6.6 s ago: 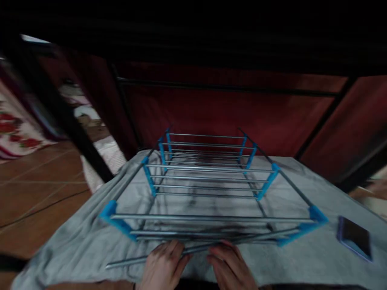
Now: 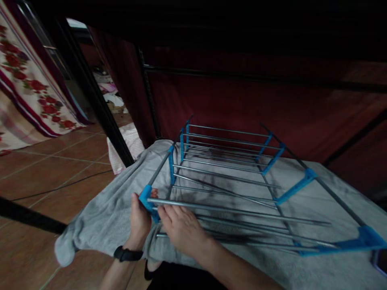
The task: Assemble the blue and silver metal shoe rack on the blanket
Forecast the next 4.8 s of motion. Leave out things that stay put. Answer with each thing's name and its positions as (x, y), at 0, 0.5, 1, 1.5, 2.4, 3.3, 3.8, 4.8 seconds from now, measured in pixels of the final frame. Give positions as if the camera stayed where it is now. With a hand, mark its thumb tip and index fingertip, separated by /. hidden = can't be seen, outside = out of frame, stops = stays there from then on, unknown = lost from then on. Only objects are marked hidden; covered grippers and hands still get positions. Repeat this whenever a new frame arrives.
blue and silver metal shoe rack: (233, 192) (231, 188) (231, 188) (231, 188) (231, 188) (231, 188) (225, 178) (225, 183)
silver metal rod: (227, 243) (227, 243) (227, 243) (228, 241) (217, 234) (214, 230) (213, 228) (218, 238)
right hand: (162, 231)/(158, 215) (234, 261)/(222, 250) (237, 265)/(224, 251) (224, 252)/(212, 241) (217, 239)/(212, 229) (320, 262)/(326, 251) (311, 254)/(317, 243) (215, 235)/(198, 223)

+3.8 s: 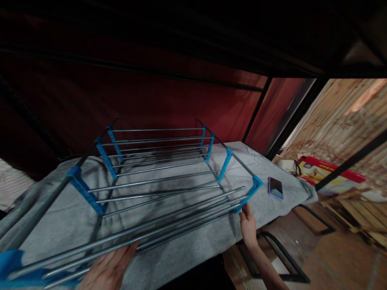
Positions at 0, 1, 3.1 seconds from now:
blue and silver metal shoe rack: (162, 184) (167, 188) (172, 190)
silver metal rod: (166, 239) (164, 252) (168, 250)
left hand: (113, 267)/(135, 249) outside (37, 272)/(63, 275)
right hand: (239, 210)/(243, 199) (166, 247)/(144, 247) (118, 266)/(105, 262)

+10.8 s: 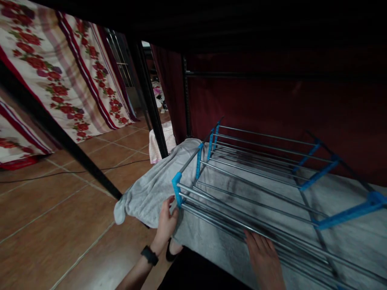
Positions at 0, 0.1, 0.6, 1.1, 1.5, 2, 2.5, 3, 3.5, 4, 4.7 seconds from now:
blue and silver metal shoe rack: (254, 193) (254, 192) (254, 192) (254, 191) (253, 191) (256, 195) (248, 181) (244, 177) stops
silver metal rod: (248, 240) (248, 240) (248, 240) (248, 240) (247, 240) (247, 240) (237, 230) (233, 225) stops
left hand: (177, 209)/(176, 199) (180, 206)/(181, 197) (183, 204)/(185, 200) (184, 203)/(185, 200) (183, 203)/(185, 203) (186, 204)/(185, 197) (214, 241)/(223, 230) (234, 229)/(241, 230) (234, 230)/(242, 230) (231, 229)/(242, 232) (229, 228)/(242, 230)
right hand: (254, 245)/(243, 232) (252, 244)/(244, 232) (251, 244)/(245, 231) (250, 243)/(245, 231) (250, 242)/(245, 231) (251, 240)/(244, 226) outside/(313, 283) outside/(346, 281) outside/(345, 283) outside/(345, 284) outside/(344, 283)

